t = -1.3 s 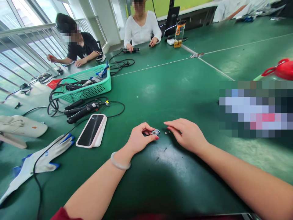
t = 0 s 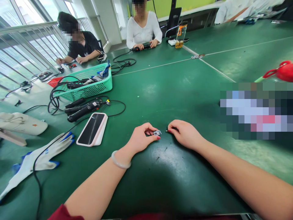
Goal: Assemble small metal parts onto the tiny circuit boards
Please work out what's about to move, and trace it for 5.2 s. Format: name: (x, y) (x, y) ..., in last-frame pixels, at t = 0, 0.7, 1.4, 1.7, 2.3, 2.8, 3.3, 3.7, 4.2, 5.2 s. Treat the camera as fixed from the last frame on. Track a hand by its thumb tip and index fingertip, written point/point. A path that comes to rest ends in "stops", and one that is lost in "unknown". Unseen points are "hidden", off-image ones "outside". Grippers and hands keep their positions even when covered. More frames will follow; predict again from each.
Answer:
left hand: (160, 138)/(157, 132) (160, 138)/(156, 133) (162, 137)/(157, 132) (163, 138)/(157, 133) (163, 139)/(158, 134) (163, 139)/(159, 134) (162, 137)/(157, 131) (163, 137)/(158, 130) (162, 133)/(160, 128) (160, 133)/(160, 127)
right hand: (170, 128)/(169, 132) (169, 130)/(168, 134) (170, 128)/(169, 131) (168, 129)/(166, 132) (165, 131)/(163, 134) (165, 131)/(163, 134) (164, 132)/(160, 132) (164, 133)/(160, 133) (164, 132)/(160, 132) (163, 136)/(159, 132)

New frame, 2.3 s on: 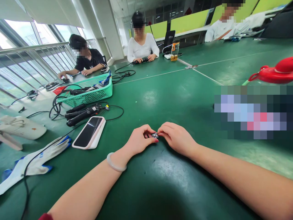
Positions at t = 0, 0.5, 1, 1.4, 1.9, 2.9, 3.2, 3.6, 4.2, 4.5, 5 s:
left hand: (159, 140)/(154, 135) (159, 140)/(154, 135) (158, 138)/(153, 133) (159, 138)/(154, 132) (157, 134)/(155, 130) (155, 134)/(156, 128) (157, 135)/(157, 129) (156, 134)/(158, 130) (157, 134)/(157, 131) (158, 133)/(155, 133) (156, 132)/(153, 132)

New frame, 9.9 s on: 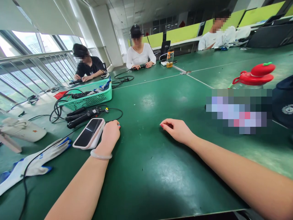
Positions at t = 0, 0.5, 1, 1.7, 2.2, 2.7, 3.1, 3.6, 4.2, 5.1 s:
tiny blue circuit board: hidden hidden (148, 131) (147, 129) (149, 129) (153, 132) (154, 133) (154, 134) (154, 136) (154, 138)
left hand: (118, 126)/(119, 125) (119, 124)/(120, 123) (148, 129)/(149, 128) (148, 127)/(149, 127) (149, 131)/(152, 125) (154, 137)/(156, 128) (155, 138)/(157, 128) (156, 139)/(156, 125) stops
right hand: (162, 125)/(161, 128) (162, 126)/(160, 128) (156, 138)/(153, 131) (154, 135)/(153, 136) (156, 134)/(157, 136) (155, 132)/(157, 135) (155, 131)/(158, 134) (154, 130)/(157, 134) (154, 132)/(157, 136) (154, 134)/(155, 137)

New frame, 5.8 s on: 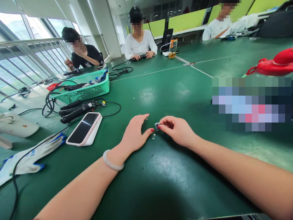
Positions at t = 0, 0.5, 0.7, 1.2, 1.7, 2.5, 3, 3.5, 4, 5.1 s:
tiny blue circuit board: (157, 126) (160, 123) (160, 123) (156, 129) (145, 123) (140, 119) (144, 123) (146, 125) (147, 125) (148, 127)
left hand: (153, 130)/(149, 115) (164, 154)/(164, 130) (161, 139)/(164, 127) (158, 134)/(158, 133) (148, 125)/(149, 126) (144, 122)/(141, 114) (147, 125)/(147, 122) (149, 126)/(151, 123) (149, 128)/(151, 122) (152, 129)/(149, 125)
right hand: (158, 126)/(159, 128) (160, 123)/(161, 124) (160, 122)/(161, 124) (157, 130)/(158, 132) (156, 131)/(152, 127) (149, 140)/(146, 126) (160, 129)/(157, 128) (157, 131)/(159, 132) (159, 128)/(160, 131) (162, 132)/(164, 137)

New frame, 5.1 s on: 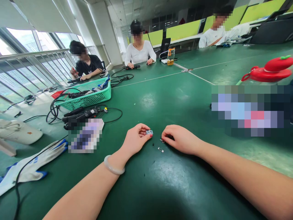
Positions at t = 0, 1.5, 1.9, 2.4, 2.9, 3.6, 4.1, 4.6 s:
tiny blue circuit board: (149, 132) (151, 134) (151, 133) (151, 134) (151, 134) (154, 136) (155, 140) (155, 140)
small silver metal clip: (161, 139) hidden hidden hidden hidden (159, 133) hidden hidden
left hand: (153, 135)/(150, 130) (154, 136)/(151, 132) (154, 137)/(151, 132) (154, 136)/(151, 132) (154, 137)/(151, 133) (158, 143)/(152, 136) (160, 147)/(154, 141) (160, 148)/(155, 142)
right hand: (163, 138)/(165, 142) (161, 139)/(163, 141) (160, 139)/(162, 140) (159, 137)/(164, 138) (161, 135)/(166, 137) (162, 132)/(162, 135) (157, 140)/(158, 142) (158, 141)/(159, 143)

